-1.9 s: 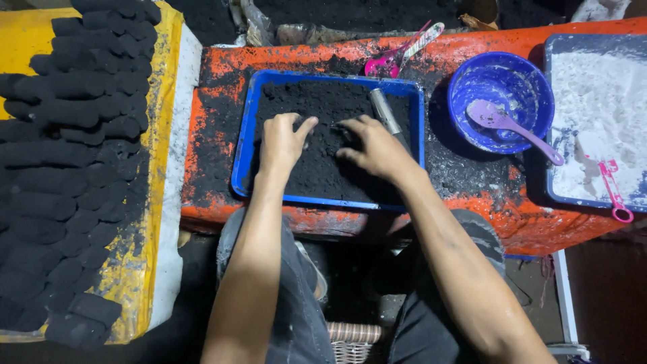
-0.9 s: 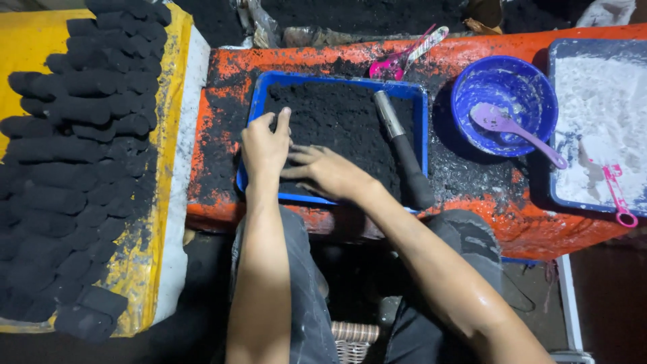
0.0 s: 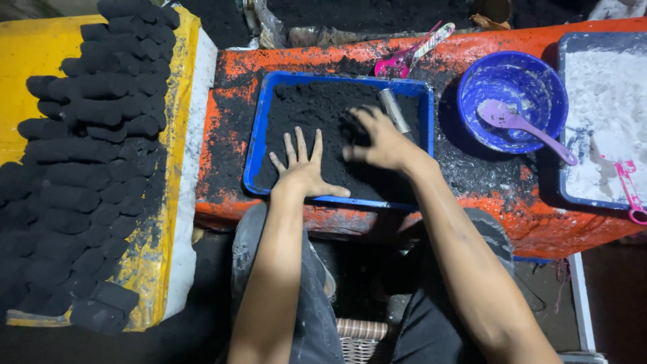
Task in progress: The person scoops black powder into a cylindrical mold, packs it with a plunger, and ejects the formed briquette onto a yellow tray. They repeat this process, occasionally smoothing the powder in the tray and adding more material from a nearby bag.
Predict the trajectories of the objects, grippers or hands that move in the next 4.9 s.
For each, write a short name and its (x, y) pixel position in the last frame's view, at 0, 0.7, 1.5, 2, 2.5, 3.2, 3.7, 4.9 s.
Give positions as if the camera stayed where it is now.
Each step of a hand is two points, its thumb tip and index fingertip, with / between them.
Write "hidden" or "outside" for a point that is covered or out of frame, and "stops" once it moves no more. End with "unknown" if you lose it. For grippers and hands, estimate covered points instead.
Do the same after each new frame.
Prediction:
left hand: (350, 192)/(316, 128) (327, 147)/(332, 118) (320, 145)/(321, 113) (351, 127)/(328, 108) (314, 99)/(326, 119) (348, 142)/(319, 129) (331, 117)/(326, 110) (355, 155)/(347, 107)
right hand: (347, 152)/(349, 114) (354, 134)/(348, 113) (362, 152)/(351, 112) (343, 148)/(346, 112) (354, 119)/(349, 88) (346, 187)/(344, 118) (369, 132)/(364, 122) (355, 128)/(352, 128)

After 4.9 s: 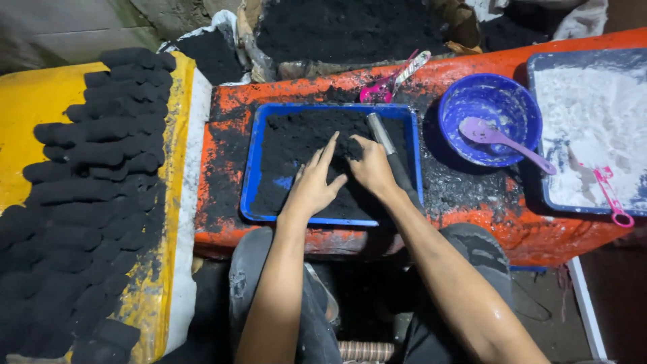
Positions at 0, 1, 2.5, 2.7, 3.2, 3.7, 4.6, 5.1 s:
left hand: (346, 178)/(336, 133) (343, 181)/(348, 155) (332, 154)/(321, 138) (327, 147)/(324, 141) (320, 152)/(315, 150) (319, 152)/(322, 155) (301, 150)/(301, 144) (316, 157)/(316, 147)
right hand: (345, 152)/(343, 152) (357, 153)/(352, 145) (336, 180)/(342, 141) (342, 167)/(340, 140) (347, 136)/(350, 135) (344, 148)/(351, 154) (336, 159)/(328, 141) (356, 149)/(352, 143)

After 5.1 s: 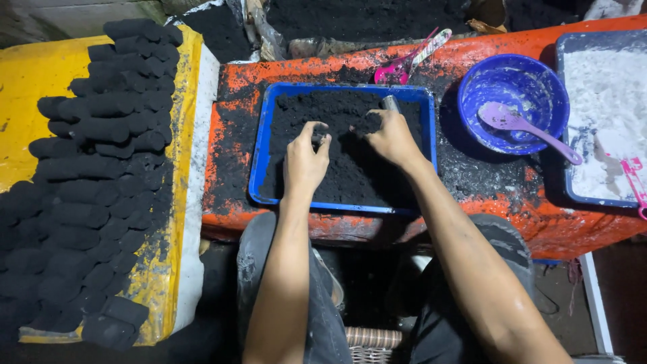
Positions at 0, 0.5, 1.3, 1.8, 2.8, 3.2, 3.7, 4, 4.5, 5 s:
left hand: (326, 140)/(326, 129) (344, 143)/(325, 113) (333, 147)/(330, 131) (315, 129)/(315, 134) (355, 165)/(353, 134) (329, 135)/(321, 137) (323, 136)/(314, 140) (323, 140)/(314, 136) (399, 185)/(391, 147) (385, 184)/(389, 166)
right hand: (367, 132)/(364, 126) (350, 137)/(350, 116) (386, 162)/(378, 136) (354, 180)/(342, 159) (370, 135)/(372, 105) (385, 194)/(355, 142) (362, 168)/(356, 154) (358, 137)/(362, 131) (370, 129)/(373, 113) (362, 140)/(362, 124)

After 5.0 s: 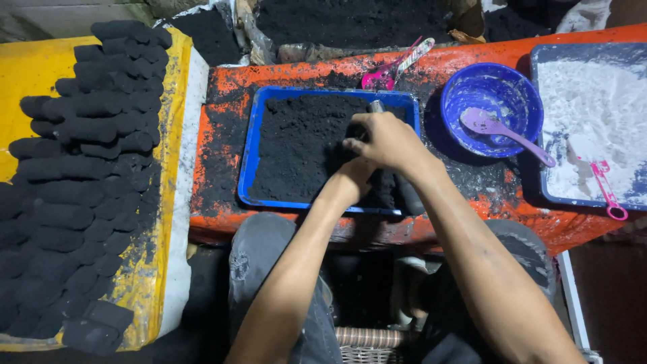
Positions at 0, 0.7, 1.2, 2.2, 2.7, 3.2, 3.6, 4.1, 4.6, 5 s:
black plunger rod: (407, 190) (407, 190) (407, 190) (407, 190) (407, 190) (407, 190) (407, 190) (407, 190) (407, 190) (395, 171)
left hand: (371, 186)/(375, 168) (340, 167)/(311, 140) (327, 171)/(330, 146) (322, 156)/(309, 140) (325, 177)/(322, 141) (315, 146)/(304, 123) (318, 147)/(303, 120) (367, 192)/(361, 150) (324, 144)/(320, 142) (341, 151)/(314, 137)
right hand: (349, 142)/(348, 127) (377, 204)/(341, 148) (347, 167)/(340, 156) (357, 197)/(331, 140) (329, 181)/(324, 147) (327, 127)/(332, 120) (340, 122)/(343, 118) (352, 129)/(351, 122) (383, 142)/(384, 126) (375, 143)/(395, 127)

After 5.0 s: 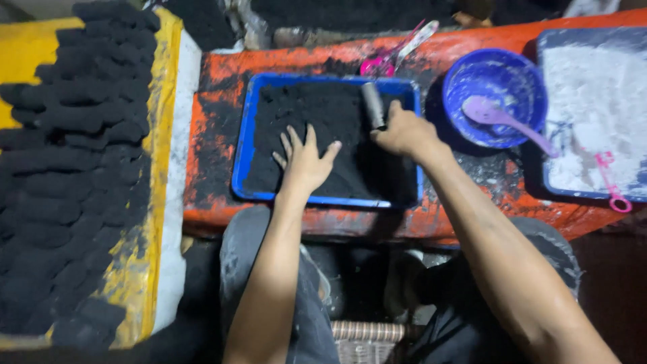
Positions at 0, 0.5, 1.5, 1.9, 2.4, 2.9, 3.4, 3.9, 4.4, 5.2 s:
metal cylindrical mold: (374, 105) (322, 117) (311, 137) (302, 146) (317, 142) (348, 118) (403, 98) (381, 113) (386, 115) (353, 132)
black plunger rod: (394, 162) (373, 183) (345, 183) (407, 149) (390, 134) stops
left hand: (338, 142)/(310, 126) (328, 99)/(305, 97) (302, 108)/(300, 115) (289, 113)/(297, 123) (299, 118)/(312, 130) (314, 106)/(319, 116) (349, 131)/(351, 126) (327, 125)/(323, 151) (320, 130)/(322, 128) (343, 162)/(333, 98)
right hand: (374, 132)/(394, 116) (342, 143)/(343, 124) (355, 212)/(358, 182) (406, 163)/(416, 143) (331, 162)/(336, 129) (369, 127)/(370, 118) (428, 95)/(422, 100) (398, 108)/(400, 110) (398, 111)/(403, 112) (349, 137)/(350, 129)

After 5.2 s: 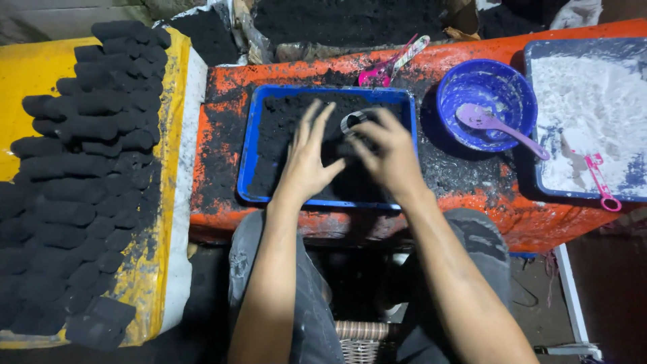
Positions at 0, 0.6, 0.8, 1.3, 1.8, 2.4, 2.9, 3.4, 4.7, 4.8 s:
metal cylindrical mold: (353, 131) (295, 126) (297, 127) (306, 129) (345, 138) (338, 142) (327, 139) (325, 133) (346, 141) (347, 138)
left hand: (344, 163)/(334, 104) (313, 131)/(298, 119) (315, 132)/(300, 122) (323, 134)/(310, 124) (351, 147)/(346, 133) (349, 150)/(341, 142) (343, 149)/(328, 144) (344, 144)/(327, 142) (350, 155)/(340, 142) (349, 156)/(339, 145)
right hand: (349, 139)/(350, 131) (311, 187)/(328, 139) (329, 179)/(322, 149) (338, 114)/(347, 123) (357, 75)/(350, 89) (342, 75)/(330, 95) (348, 177)/(344, 146) (341, 193)/(334, 184) (377, 70)/(357, 86) (374, 73)/(355, 88)

